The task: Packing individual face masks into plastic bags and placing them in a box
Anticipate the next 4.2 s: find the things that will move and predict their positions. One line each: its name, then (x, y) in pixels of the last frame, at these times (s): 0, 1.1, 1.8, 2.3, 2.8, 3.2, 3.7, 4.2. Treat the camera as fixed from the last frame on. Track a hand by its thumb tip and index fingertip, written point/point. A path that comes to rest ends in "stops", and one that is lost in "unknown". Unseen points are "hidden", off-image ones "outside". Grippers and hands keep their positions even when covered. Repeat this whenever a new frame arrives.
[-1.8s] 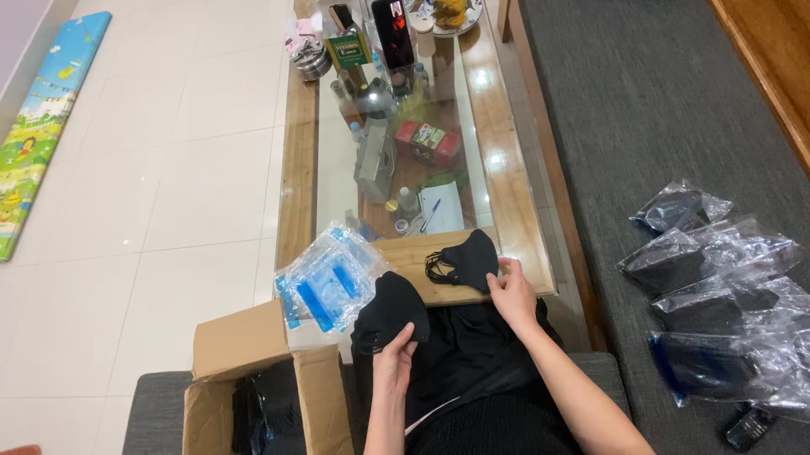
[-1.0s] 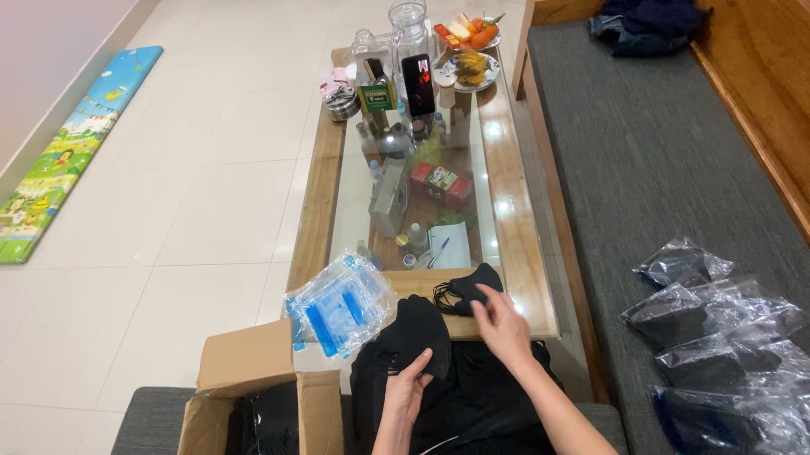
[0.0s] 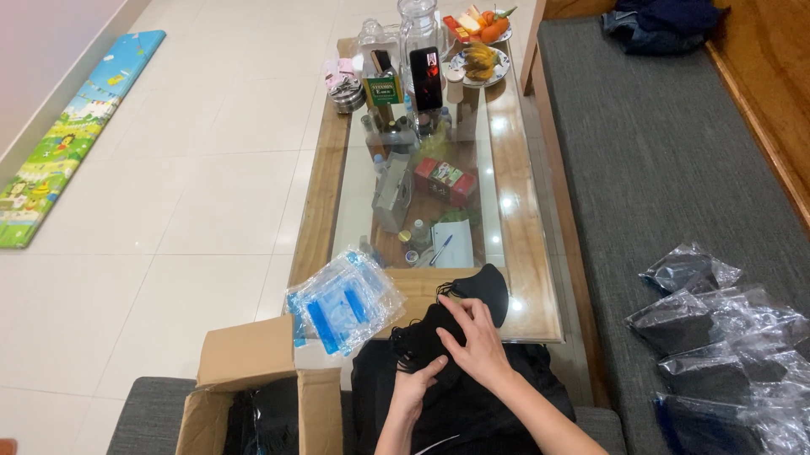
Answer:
stack of black face masks: (423, 341) (395, 337) (401, 337) (408, 337) (424, 345) (410, 345) (399, 349) (384, 344)
black face mask: hidden (456, 299) (483, 292) (477, 290) (484, 293) (484, 293) (484, 293) hidden
black face mask: hidden hidden hidden hidden hidden hidden (425, 330) (480, 292)
left hand: (442, 361)/(437, 355) (411, 357)/(405, 343) (419, 359)/(412, 343) (423, 359)/(418, 345) (441, 372)/(434, 361) (433, 364)/(428, 356) (423, 362)/(418, 348) (399, 359)/(390, 348)
right hand: (443, 333)/(442, 298) (477, 314)/(477, 307) (492, 315)/(502, 292) (483, 317)/(489, 295) (446, 329)/(442, 305) (441, 343)/(440, 329) (448, 344)/(444, 333) (494, 317)/(493, 314)

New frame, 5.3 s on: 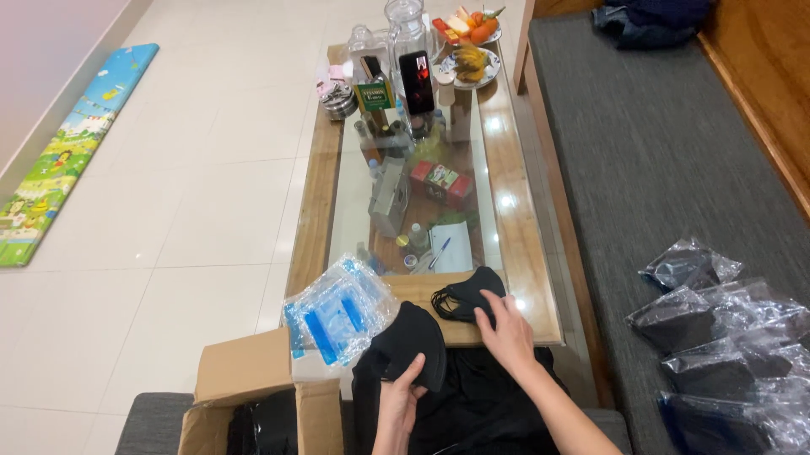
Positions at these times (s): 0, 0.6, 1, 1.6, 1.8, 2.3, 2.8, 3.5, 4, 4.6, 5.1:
stack of black face masks: (409, 345) (422, 357) (399, 346) (386, 346) (377, 348) (392, 346) (399, 343) (418, 353) (411, 350) (395, 346) (377, 348)
black face mask: hidden hidden (421, 325) (444, 305) (469, 286) (473, 293) (474, 290) (474, 290) (474, 290) (474, 290) hidden
black face mask: hidden hidden hidden hidden hidden hidden hidden hidden hidden (418, 332) (472, 290)
left hand: (420, 361)/(415, 348) (437, 372)/(431, 365) (419, 357)/(416, 350) (400, 362)/(395, 353) (391, 362)/(385, 352) (407, 364)/(400, 353) (411, 360)/(409, 349) (435, 369)/(429, 363) (431, 366)/(428, 362) (419, 364)/(413, 353) (392, 366)/(386, 358)
right hand: (479, 314)/(484, 292) (441, 332)/(437, 324) (435, 360)/(434, 337) (464, 325)/(463, 321) (481, 314)/(481, 310) (481, 319)/(491, 289) (463, 325)/(463, 299) (438, 331)/(433, 312) (433, 340)/(430, 328) (436, 354)/(431, 346) (490, 314)/(489, 308)

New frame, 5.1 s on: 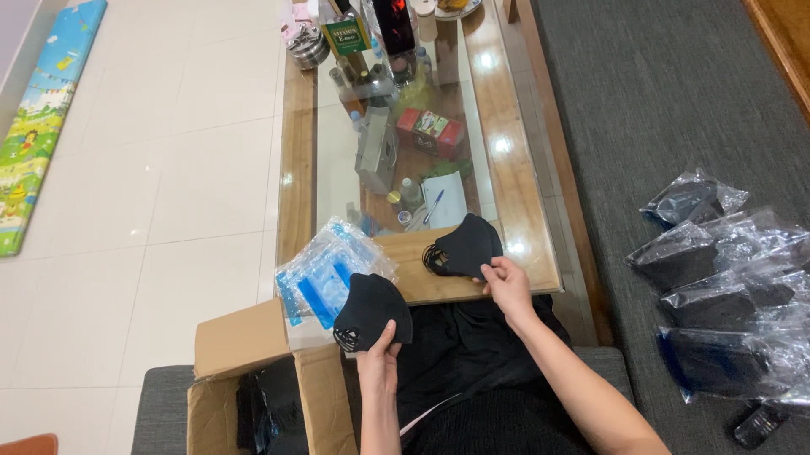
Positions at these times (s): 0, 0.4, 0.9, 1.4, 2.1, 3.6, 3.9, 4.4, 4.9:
stack of black face masks: (372, 312) (381, 310) (399, 303) (399, 308) (378, 311) (416, 303) (419, 308) (411, 307) (402, 304)
left hand: (388, 328)/(383, 321) (399, 328)/(389, 317) (413, 319)/(411, 309) (425, 324)/(418, 314) (391, 322)/(385, 315) (427, 323)/(424, 311) (435, 326)/(430, 319) (425, 320)/(420, 313) (422, 320)/(417, 308)
right hand: (485, 269)/(485, 263) (487, 271)/(500, 247) (473, 272)/(477, 250) (431, 296)/(429, 285) (483, 269)/(482, 264) (434, 307)/(429, 266) (433, 298)/(424, 271) (426, 302)/(424, 282) (424, 302)/(420, 292)

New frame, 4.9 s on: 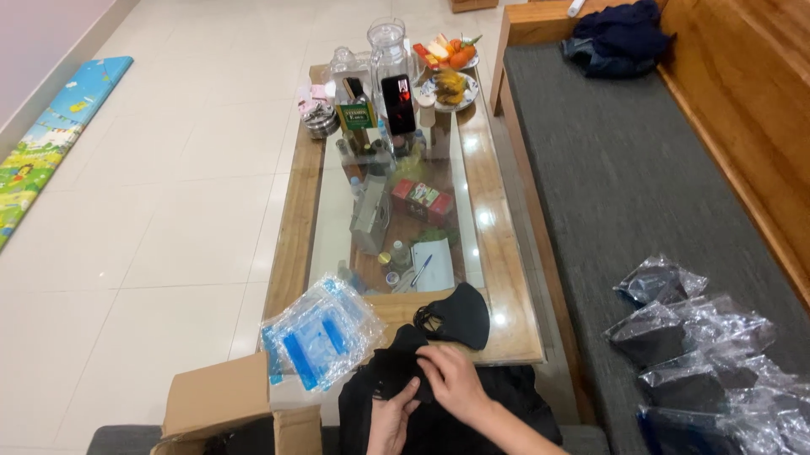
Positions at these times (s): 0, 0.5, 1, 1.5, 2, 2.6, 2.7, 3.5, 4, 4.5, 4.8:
stack of black face masks: (396, 367) (380, 384) (395, 375) (409, 376) (389, 371) (365, 378) (367, 379) (395, 368) (402, 380) (386, 383) (365, 381)
black face mask: (411, 345) (460, 319) (460, 319) (456, 319) (456, 319) hidden hidden hidden hidden hidden hidden
black face mask: hidden hidden hidden hidden (408, 352) (456, 313) (458, 314) (453, 314) (461, 318) stops
black face mask: hidden hidden hidden hidden hidden hidden hidden hidden hidden (406, 359) (412, 341)
left hand: (415, 384)/(410, 372) (397, 401)/(389, 390) (408, 395)/(406, 382) (422, 396)/(419, 403) (411, 386)/(409, 375) (378, 390)/(370, 380) (381, 392)/(375, 385) (403, 383)/(403, 377) (418, 393)/(415, 389) (409, 397)/(407, 388) (380, 394)/(374, 390)
right hand: (423, 365)/(420, 355) (474, 333)/(478, 328) (481, 332)/(497, 317) (426, 367)/(421, 340) (420, 382)/(416, 369) (472, 331)/(475, 324) (475, 331)/(477, 325) (469, 329)/(478, 309) (421, 361)/(416, 351) (420, 376)/(416, 365) (432, 345)/(430, 336)

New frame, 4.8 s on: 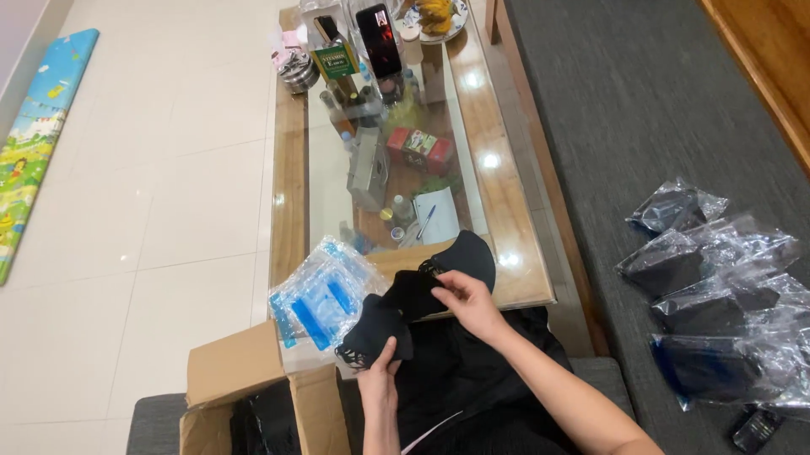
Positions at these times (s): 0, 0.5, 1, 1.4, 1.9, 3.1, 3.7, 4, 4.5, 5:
stack of black face masks: (375, 332) (373, 332) (389, 325) (409, 326) (406, 326) (372, 328) (393, 323) (408, 326) (384, 323) (383, 319)
black face mask: (415, 292) (460, 263) (456, 265) (458, 259) (458, 259) hidden hidden hidden hidden hidden
black face mask: hidden hidden hidden hidden hidden hidden hidden hidden (400, 304) (403, 325)
left hand: (390, 344)/(385, 340) (386, 342)/(382, 337) (400, 337)/(397, 329) (419, 338)/(418, 333) (420, 336)/(418, 337) (387, 342)/(379, 334) (404, 337)/(402, 330) (423, 342)/(421, 336) (406, 333)/(407, 327) (403, 338)/(398, 331)
right hand: (436, 294)/(434, 285) (482, 270)/(489, 266) (475, 275)/(484, 257) (437, 289)/(434, 271) (418, 310)/(415, 300) (481, 276)/(485, 267) (473, 282)/(487, 255) (425, 296)/(422, 270) (412, 331)/(412, 314) (422, 315)/(415, 308)

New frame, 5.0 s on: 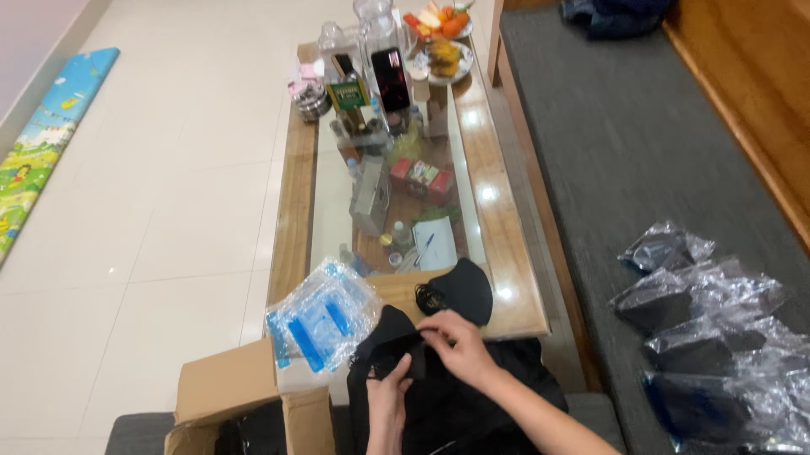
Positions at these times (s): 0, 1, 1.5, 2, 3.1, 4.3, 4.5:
stack of black face masks: (386, 341) (392, 348) (416, 349) (390, 346) (384, 350) (418, 350) (415, 355)
black face mask: (408, 346) (456, 289) (459, 293) (459, 293) hidden hidden hidden
black face mask: hidden hidden hidden (407, 328) (457, 288) stops
left hand: (405, 361)/(400, 354) (404, 364)/(403, 360) (430, 372)/(427, 372) (411, 359)/(410, 353) (398, 363)/(392, 356) (426, 364)/(425, 369) (429, 367)/(428, 372)
right hand: (426, 337)/(420, 329) (477, 304)/(490, 280) (426, 340)/(419, 316) (419, 355)/(416, 341) (478, 305)/(489, 281) (426, 337)/(420, 298) (420, 338)/(412, 323)

